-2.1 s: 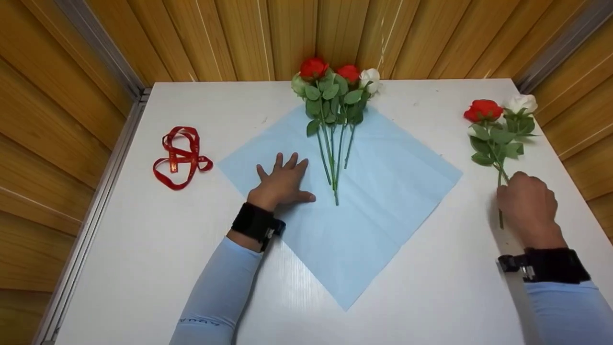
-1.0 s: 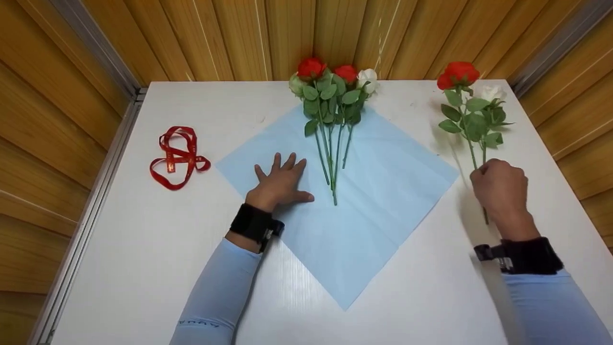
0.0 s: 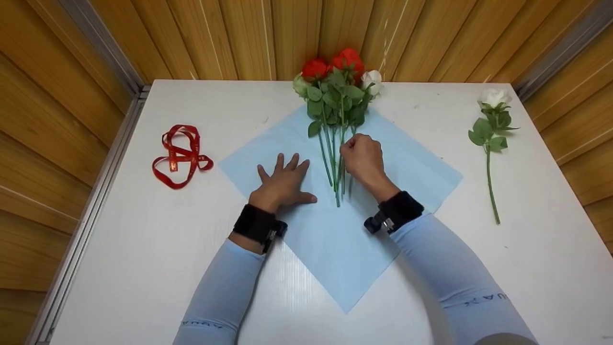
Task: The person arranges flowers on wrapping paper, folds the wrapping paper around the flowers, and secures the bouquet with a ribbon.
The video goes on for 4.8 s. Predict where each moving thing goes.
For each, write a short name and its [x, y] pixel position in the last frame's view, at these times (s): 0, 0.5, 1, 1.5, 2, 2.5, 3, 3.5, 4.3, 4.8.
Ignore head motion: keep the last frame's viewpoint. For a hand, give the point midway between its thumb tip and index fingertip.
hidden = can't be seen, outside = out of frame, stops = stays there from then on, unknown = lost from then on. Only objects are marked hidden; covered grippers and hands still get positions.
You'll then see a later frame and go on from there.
white rose: [488, 150] [488, 150] [488, 150] [488, 150] [488, 150] [488, 150] [488, 150] [490, 152] [488, 122] [386, 114]
right hand: [352, 154] [347, 158] [346, 159] [343, 161] [362, 162] [427, 174] [486, 184] [487, 197] [477, 166] [383, 160]

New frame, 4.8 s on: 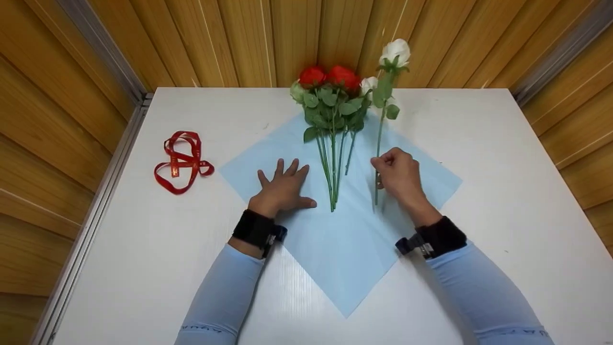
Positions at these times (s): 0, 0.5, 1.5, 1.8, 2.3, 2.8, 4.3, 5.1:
white rose: [382, 120] [352, 127] [348, 131] stops
right hand: [381, 165] [347, 169] [361, 182] [379, 199] [388, 211] [393, 222] [404, 230] [414, 210]

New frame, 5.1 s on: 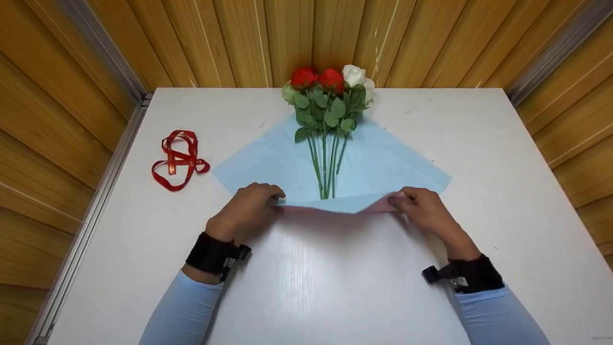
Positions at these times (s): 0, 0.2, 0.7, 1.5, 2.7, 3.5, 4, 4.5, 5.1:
left hand: [288, 210] [283, 204] [279, 202] [285, 202] [318, 227] unknown
right hand: [403, 208] [402, 208] [400, 210] [409, 209] [355, 231] [383, 216] [353, 227] stops

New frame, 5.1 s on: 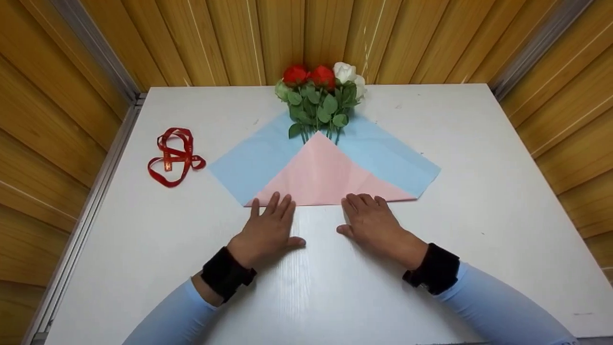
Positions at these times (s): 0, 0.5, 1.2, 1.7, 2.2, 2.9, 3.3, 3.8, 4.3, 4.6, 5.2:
blue and pink wrapping paper: [324, 170] [325, 170] [324, 170] [326, 170] [326, 169] [329, 166] [330, 165] [328, 166] [327, 166] [329, 165] [342, 160]
left hand: [303, 225] [235, 226] [233, 167] [245, 154] [253, 183] [284, 176] [295, 174] [300, 173] [271, 181] [287, 163] [334, 152]
right hand: [348, 218] [347, 215] [321, 200] [321, 200] [320, 199] [314, 209] stops

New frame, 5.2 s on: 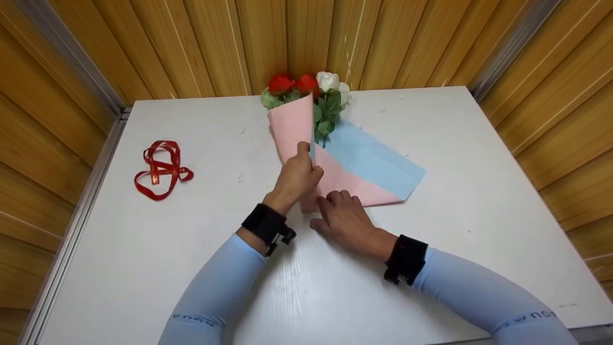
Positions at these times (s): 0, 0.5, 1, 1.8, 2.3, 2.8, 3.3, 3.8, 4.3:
left hand: [319, 160] [346, 177] [306, 197] [308, 216] [313, 217] [310, 218] [310, 201] [304, 196] [303, 206]
right hand: [323, 217] [323, 219] [321, 218] [348, 194] [331, 203] [334, 206] [320, 222] [318, 223] [320, 235]

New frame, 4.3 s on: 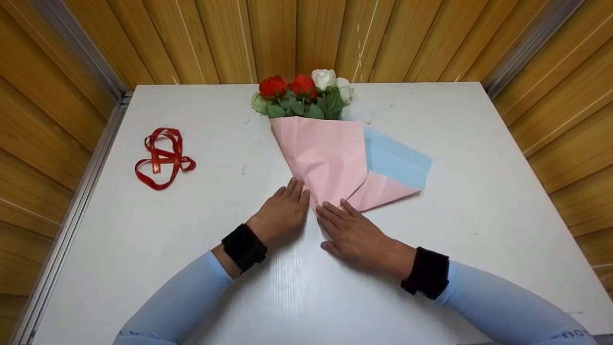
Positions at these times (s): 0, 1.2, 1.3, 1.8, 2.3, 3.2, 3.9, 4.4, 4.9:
left hand: [308, 202] [293, 172] [298, 175] [293, 165] [298, 169] [286, 141] [291, 151] [313, 191] [301, 175]

